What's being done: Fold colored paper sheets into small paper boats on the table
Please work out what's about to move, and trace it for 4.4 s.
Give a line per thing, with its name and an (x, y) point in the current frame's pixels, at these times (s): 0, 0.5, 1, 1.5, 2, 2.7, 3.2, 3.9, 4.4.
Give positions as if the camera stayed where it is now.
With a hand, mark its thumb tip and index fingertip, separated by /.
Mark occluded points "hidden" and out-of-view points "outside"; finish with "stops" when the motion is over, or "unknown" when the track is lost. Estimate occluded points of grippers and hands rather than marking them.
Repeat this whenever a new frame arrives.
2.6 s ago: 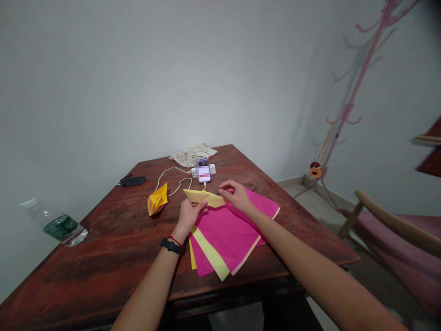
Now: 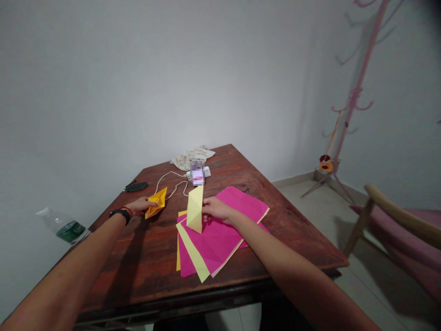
pale yellow paper boat: (196, 209) (199, 206) (197, 214) (198, 211) (202, 205) (203, 204) (203, 203) (204, 202) hidden
stack of nested yellow paper boats: (156, 202) (180, 195) (180, 201) (180, 200) (176, 199) (179, 199) (178, 198) (176, 199) (191, 200)
left hand: (161, 206)/(157, 204) (191, 200)/(183, 186) (191, 203)/(186, 192) (190, 201)/(185, 191) (188, 201)/(181, 191) (192, 204)/(183, 191) (191, 203)/(183, 191) (191, 206)/(183, 190) (208, 224)/(196, 192)
right hand: (198, 215)/(196, 214) (198, 205)/(196, 204) (193, 216)/(193, 208) (195, 215)/(194, 204) (198, 209)/(196, 203) (200, 209)/(199, 202) (200, 209)/(199, 202) (199, 208)/(199, 198) (201, 205)/(198, 198)

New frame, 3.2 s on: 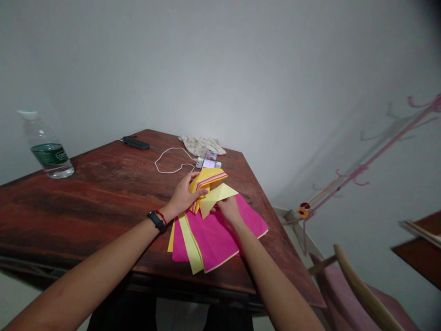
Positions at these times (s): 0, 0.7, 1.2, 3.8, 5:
stack of nested yellow paper boats: (207, 181) (211, 182) (223, 191) (150, 172) (150, 172)
magenta paper sheet: (221, 234) (221, 234) (221, 234) (222, 233) (209, 217)
left hand: (208, 191)/(201, 175) (210, 195)/(205, 174) (222, 220)/(222, 184) unknown
right hand: (210, 200)/(210, 193) (212, 199)/(213, 190) (215, 198)/(215, 189) (213, 209)/(210, 206) (235, 189)/(232, 191)

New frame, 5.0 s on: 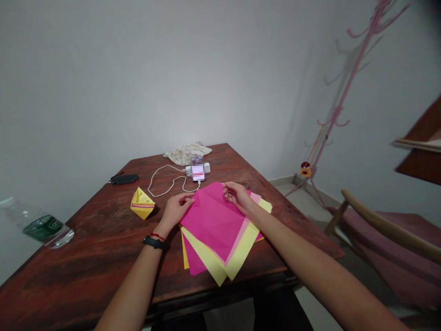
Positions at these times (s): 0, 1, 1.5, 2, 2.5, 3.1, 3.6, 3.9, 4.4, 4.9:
magenta paper sheet: (215, 220) (230, 243) (237, 252) (208, 215) (209, 203) (199, 206) (204, 206) (204, 186) (210, 185) (209, 178)
left hand: (195, 202)/(195, 196) (209, 219)/(213, 213) (209, 230)/(217, 225) (192, 202)/(192, 198) (188, 194)/(185, 190) (173, 189)/(181, 184) (190, 195)/(184, 186) (183, 193)/(184, 189) (186, 197)/(188, 196) (186, 193)/(187, 191)
right hand: (225, 186)/(224, 188) (219, 193)/(215, 196) (221, 192)/(216, 193) (237, 177)/(235, 179) (227, 184)/(225, 177) (224, 190)/(223, 179) (223, 190)/(224, 188) (229, 184)/(230, 184) (230, 181)/(225, 181) (227, 189)/(229, 183)

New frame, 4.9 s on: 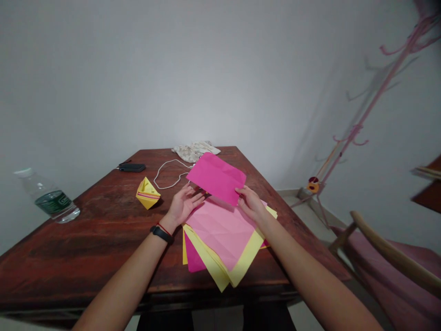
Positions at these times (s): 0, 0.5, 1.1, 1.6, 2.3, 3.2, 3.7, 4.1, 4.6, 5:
magenta paper sheet: (217, 177) (212, 201) (213, 203) (222, 195) (223, 208) (219, 207) (219, 202) (215, 190) (206, 187) (215, 201)
left hand: (193, 189)/(194, 187) (202, 203)/(202, 196) (205, 203)/(204, 190) (203, 203)/(203, 184) (207, 214)/(214, 206) (206, 213)/(214, 206) (207, 213)/(212, 204) (208, 204)/(208, 205) (205, 200)/(205, 191) (209, 215)/(209, 210)
right hand: (234, 191)/(237, 185) (234, 186)/(230, 189) (226, 196)/(228, 188) (232, 193)/(235, 190) (231, 191)/(227, 188) (228, 195)/(225, 189) (228, 196)/(227, 189) (226, 197)/(228, 187) (217, 205)/(219, 199) (227, 208)/(224, 203)

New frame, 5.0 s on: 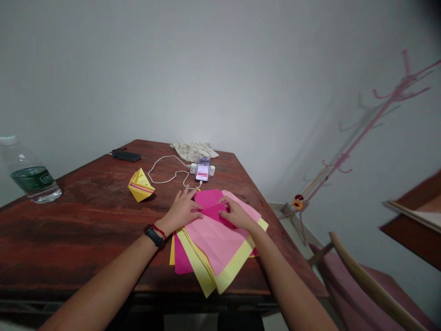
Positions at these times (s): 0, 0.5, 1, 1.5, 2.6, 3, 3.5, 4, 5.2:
magenta paper sheet: (210, 203) (206, 204) (208, 203) (212, 208) (209, 212) (209, 213) stops
left hand: (202, 217)/(202, 211) (207, 222)/(209, 222) (196, 216)/(204, 200) (203, 207)/(209, 195) (205, 219)/(203, 201) (205, 219)/(206, 202) (199, 212)/(208, 203) (200, 210)/(202, 207) (199, 211)/(201, 208)
right hand: (221, 212)/(218, 207) (221, 213)/(217, 209) (217, 213)/(213, 209) (217, 219)/(206, 211) (208, 223)/(209, 218) (210, 218)/(209, 213) (211, 218)/(211, 197) (214, 214)/(211, 201) (213, 216)/(214, 209)

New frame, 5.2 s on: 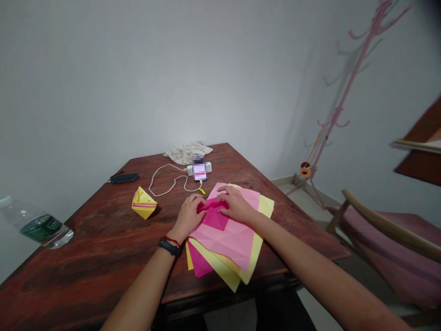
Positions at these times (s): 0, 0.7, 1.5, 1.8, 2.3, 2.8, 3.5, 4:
magenta paper sheet: (215, 213) (215, 214) (216, 218) (216, 218) (215, 217) (215, 216) (213, 217) (210, 203)
left hand: (205, 211)/(206, 207) (215, 216)/(208, 218) (212, 221)/(211, 214) (211, 221)/(210, 213) (207, 222)/(204, 212) (212, 220)/(207, 210) (203, 224)/(202, 214) (200, 207)/(199, 207)
right hand: (220, 211)/(218, 204) (216, 217)/(222, 213) (217, 215)/(217, 211) (218, 212)/(222, 212) (224, 209)/(228, 206) (224, 209)/(227, 207) (223, 208)/(226, 207) (221, 198)/(224, 199)

